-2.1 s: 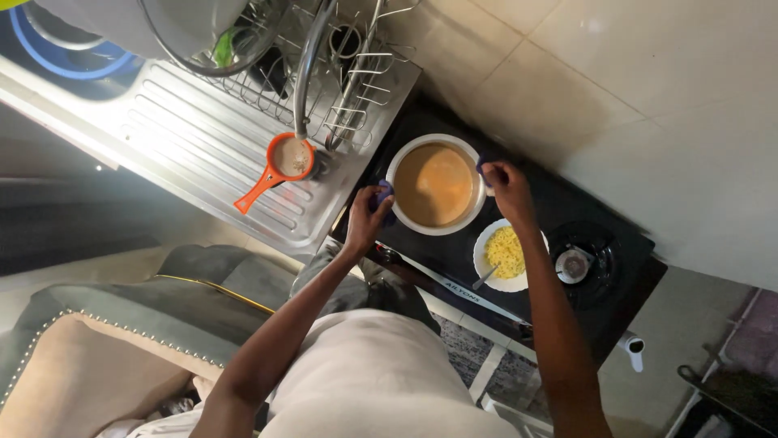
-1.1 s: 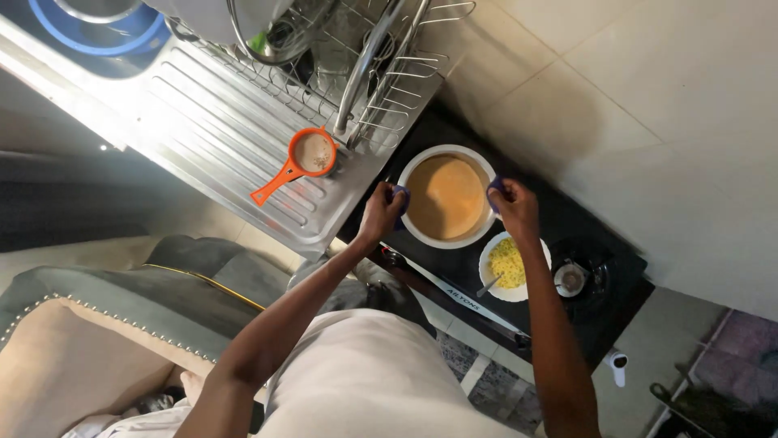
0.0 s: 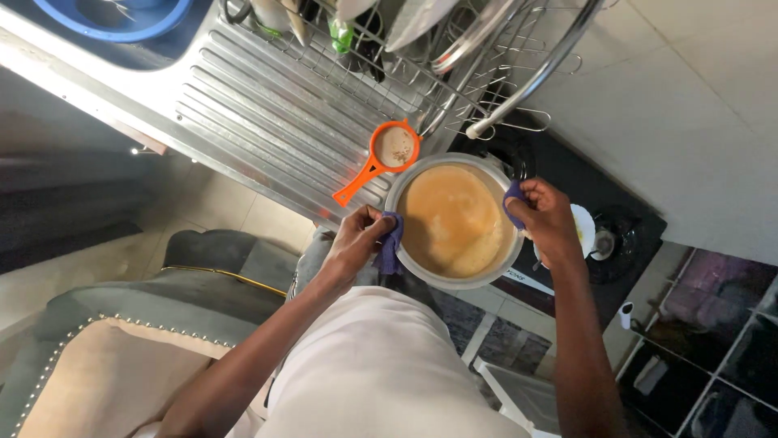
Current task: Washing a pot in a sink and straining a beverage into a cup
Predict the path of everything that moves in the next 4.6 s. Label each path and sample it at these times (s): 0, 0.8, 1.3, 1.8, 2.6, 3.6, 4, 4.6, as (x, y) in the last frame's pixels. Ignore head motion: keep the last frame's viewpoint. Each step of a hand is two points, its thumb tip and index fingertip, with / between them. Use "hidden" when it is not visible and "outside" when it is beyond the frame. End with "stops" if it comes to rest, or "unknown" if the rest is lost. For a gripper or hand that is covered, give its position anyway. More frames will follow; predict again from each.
metal cooking pot: (455, 220) (439, 216) stops
purple cloth: (390, 243) (374, 236) stops
purple cloth: (514, 203) (500, 197) stops
left hand: (396, 221)/(388, 227) (380, 213)/(373, 221) (376, 214)/(369, 222) stops
right hand: (508, 203)/(511, 193) (495, 196)/(497, 187) stops

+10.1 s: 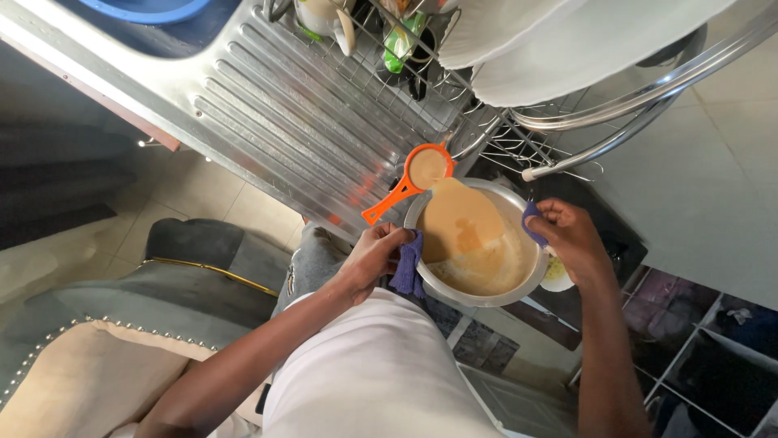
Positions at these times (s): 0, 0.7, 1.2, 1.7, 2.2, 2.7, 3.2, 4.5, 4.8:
metal cooking pot: (477, 242) (475, 241) (475, 242) (483, 247) (479, 241) (479, 238) (477, 237) (520, 240) (534, 221)
purple cloth: (408, 263) (407, 262) (411, 264) (416, 270) (414, 266) (411, 265) (411, 263) (466, 260) (484, 238)
purple cloth: (534, 223) (532, 222) (535, 226) (542, 229) (536, 217) (535, 215) (534, 214) (570, 236) (579, 221)
left hand: (414, 236)/(401, 244) (413, 236)/(401, 244) (419, 242)/(408, 249) (423, 245)/(412, 254) (417, 241)/(406, 250) (415, 239)/(402, 247) (413, 236)/(401, 245) (475, 247)/(466, 244) (495, 231)/(485, 224)
right hand: (527, 222)/(528, 214) (526, 222)/(526, 213) (530, 225)/(532, 214) (537, 226)/(537, 218) (531, 217)/(533, 207) (529, 214)/(531, 206) (530, 213)/(530, 205) (570, 233)/(573, 224) (581, 219)/(580, 211)

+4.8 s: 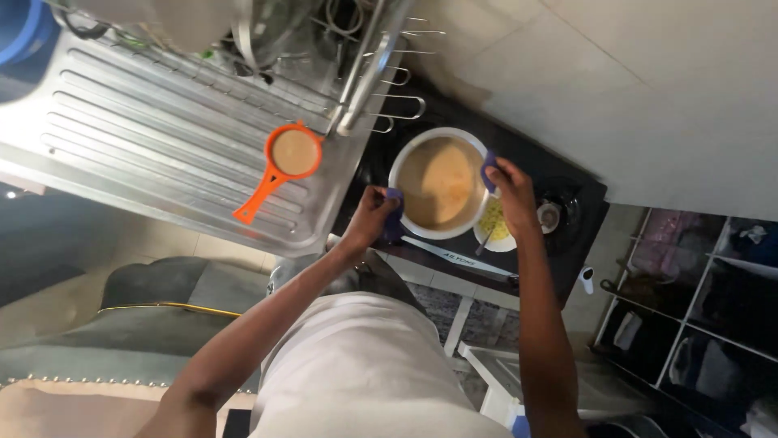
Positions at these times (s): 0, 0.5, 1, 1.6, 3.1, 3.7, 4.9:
metal cooking pot: (440, 183) (439, 164) stops
orange plastic strainer: (292, 155) (292, 155) (292, 155) (292, 155) (303, 163) (304, 161) (435, 180)
purple cloth: (393, 213) (393, 183) (374, 195) (293, 255) (183, 257) (183, 260) (217, 251)
purple cloth: (489, 172) (480, 157) (504, 160) (310, 260) (196, 262) (197, 263) (230, 255)
left hand: (400, 202)/(392, 198) (404, 183)/(390, 172) (367, 190)/(368, 187) (292, 248)/(293, 239) (177, 250)/(189, 246) (176, 250)/(185, 249) (205, 247)/(212, 250)
right hand: (488, 169)/(489, 161) (481, 152)/(480, 146) (504, 162)/(506, 153) (314, 248)/(306, 237) (273, 225)/(276, 215) (278, 223)/(280, 214) (411, 219)/(407, 215)

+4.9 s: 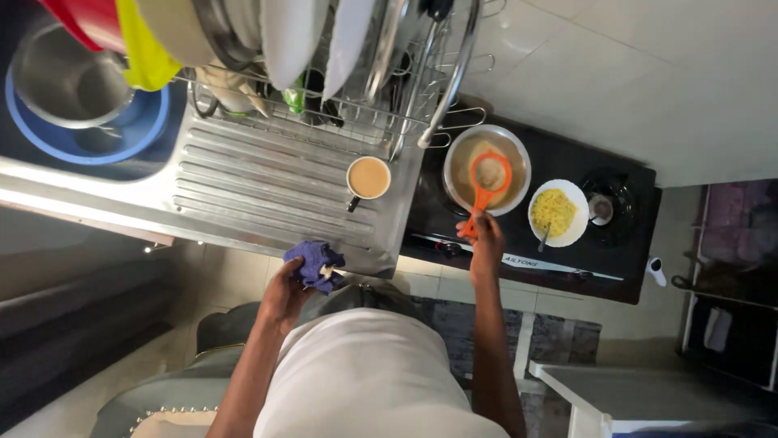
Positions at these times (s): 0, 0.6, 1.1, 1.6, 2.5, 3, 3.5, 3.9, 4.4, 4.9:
purple cloth: (312, 264) (316, 254) (310, 263) (239, 264) (22, 199) outside outside outside outside outside
purple cloth: (323, 266) (326, 254) (312, 267) (197, 270) outside outside outside outside outside outside
left hand: (303, 261)/(309, 263) (308, 254)/(309, 249) (292, 254)/(302, 250) (215, 252)/(213, 231) outside/(2, 194) outside outside outside outside outside
right hand: (475, 213)/(469, 212) (466, 233)/(466, 235) (317, 277)/(315, 264) (186, 248)/(206, 254) outside outside outside outside outside outside

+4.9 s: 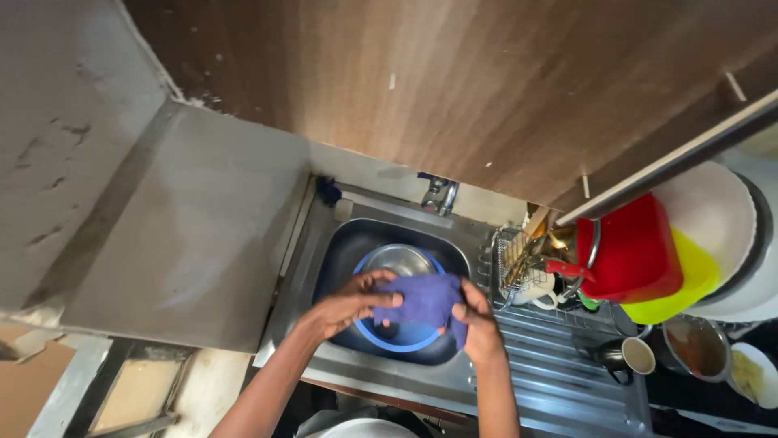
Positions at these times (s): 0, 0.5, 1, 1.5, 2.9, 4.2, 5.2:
black mug with white interior: (632, 355) (632, 355) (632, 355) (632, 355) (632, 355) (625, 361) outside
purple cloth: (421, 303) (426, 255) (430, 217) (433, 186) hidden hidden hidden
left hand: (402, 298)/(401, 279) (414, 161)/(413, 161) (334, 264)/(339, 259) (344, 303)/(349, 289) (616, 394)/(602, 382) (608, 352)/(584, 344) (718, 394)/(704, 394)
right hand: (452, 304)/(446, 279) (468, 172)/(471, 166) (431, 300)/(434, 294) (435, 348)/(431, 340) (678, 422)/(665, 419) (619, 381)/(614, 395) outside

